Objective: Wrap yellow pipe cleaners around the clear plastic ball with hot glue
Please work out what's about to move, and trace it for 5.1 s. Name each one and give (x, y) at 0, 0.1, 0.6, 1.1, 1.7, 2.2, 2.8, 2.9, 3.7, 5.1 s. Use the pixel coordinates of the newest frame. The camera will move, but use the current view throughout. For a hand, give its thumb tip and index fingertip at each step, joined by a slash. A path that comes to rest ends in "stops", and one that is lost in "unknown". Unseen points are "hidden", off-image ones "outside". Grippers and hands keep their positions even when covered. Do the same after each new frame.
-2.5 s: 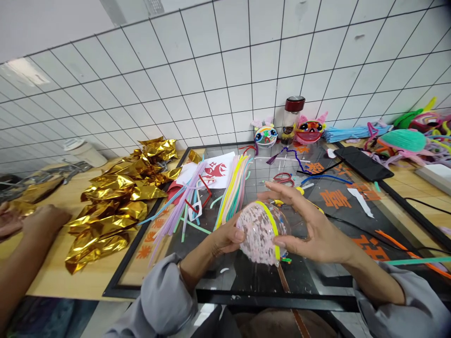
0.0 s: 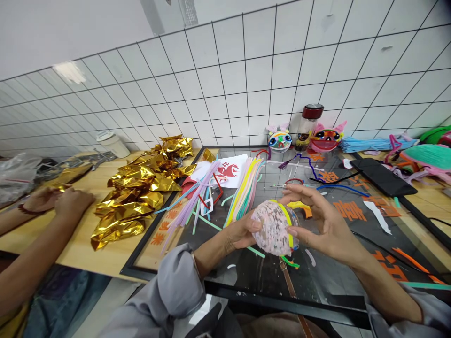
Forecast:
left hand: (262, 228)/(284, 215) (261, 226)/(282, 213) (263, 232)/(284, 212) (260, 224)/(280, 212) (262, 230)/(287, 218) (261, 227)/(284, 218) (260, 218)/(281, 210) (259, 218)/(281, 210) (265, 234)/(289, 220) (260, 220)/(283, 210)
right hand: (286, 224)/(288, 188) (287, 224)/(288, 190) (286, 233)/(285, 183) (286, 224)/(290, 188) (285, 234)/(285, 186) (285, 230)/(287, 191) (285, 218)/(292, 198) (286, 218)/(291, 198) (287, 241)/(282, 189) (286, 223)/(289, 200)

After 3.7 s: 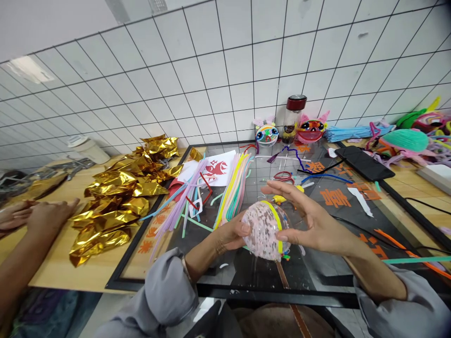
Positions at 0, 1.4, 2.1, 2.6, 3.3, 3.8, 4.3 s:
clear plastic ball with pink filling and yellow pipe cleaner band: (265, 230) (264, 221) (258, 214) (256, 211) (256, 212) (255, 214) (256, 217)
left hand: (252, 231)/(277, 214) (248, 217)/(272, 204) (242, 207)/(263, 192) (238, 201)/(260, 192) (238, 204)/(263, 192) (232, 230)/(243, 174) (261, 255)/(260, 188)
right hand: (275, 236)/(268, 183) (272, 218)/(275, 194) (268, 268)/(262, 194) (256, 246)/(261, 192) (261, 230)/(263, 198) (261, 235)/(265, 199) (261, 234)/(261, 199)

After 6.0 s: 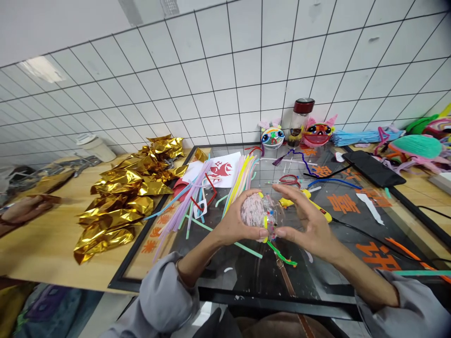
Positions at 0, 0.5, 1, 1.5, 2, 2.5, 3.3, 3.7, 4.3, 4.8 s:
clear plastic ball with pink filling and yellow pipe cleaner band: (259, 214) (255, 206) (252, 204) (256, 208) (261, 213) (264, 217) (265, 219) stops
yellow hot glue gun: (302, 199) (302, 199) (300, 202) (311, 181) (309, 187) (305, 190) stops
left hand: (271, 236)/(260, 194) (260, 221)/(248, 187) (258, 218)/(245, 186) (266, 224)/(253, 188) (272, 232)/(259, 191) (274, 238)/(262, 195) (274, 242)/(262, 195) stops
right hand: (273, 229)/(275, 189) (314, 183)/(315, 181) (295, 210)/(309, 207) (305, 190)/(319, 189) (302, 196)/(318, 200) (299, 197)/(315, 203) (301, 199)/(317, 207) (304, 199)/(318, 207) stops

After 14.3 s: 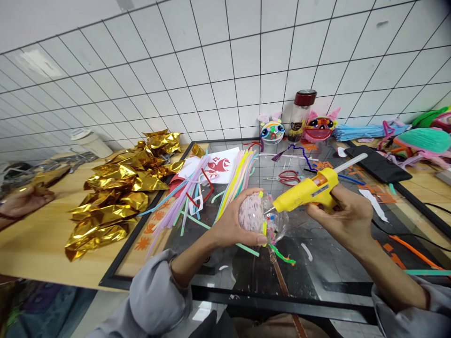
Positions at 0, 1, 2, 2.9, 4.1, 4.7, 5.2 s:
clear plastic ball with pink filling and yellow pipe cleaner band: (263, 217) (264, 217) (265, 219) (274, 230) (272, 228) stops
yellow hot glue gun: (311, 192) (311, 190) (309, 195) (324, 201) stops
left hand: (269, 246)/(262, 193) (268, 246)/(262, 193) (273, 245)/(263, 194) (283, 260)/(276, 205) (281, 256)/(272, 202) stops
right hand: (313, 201)/(326, 209) (313, 200)/(326, 209) (309, 196)/(322, 200) (291, 213)/(276, 211) (289, 219)/(276, 218) stops

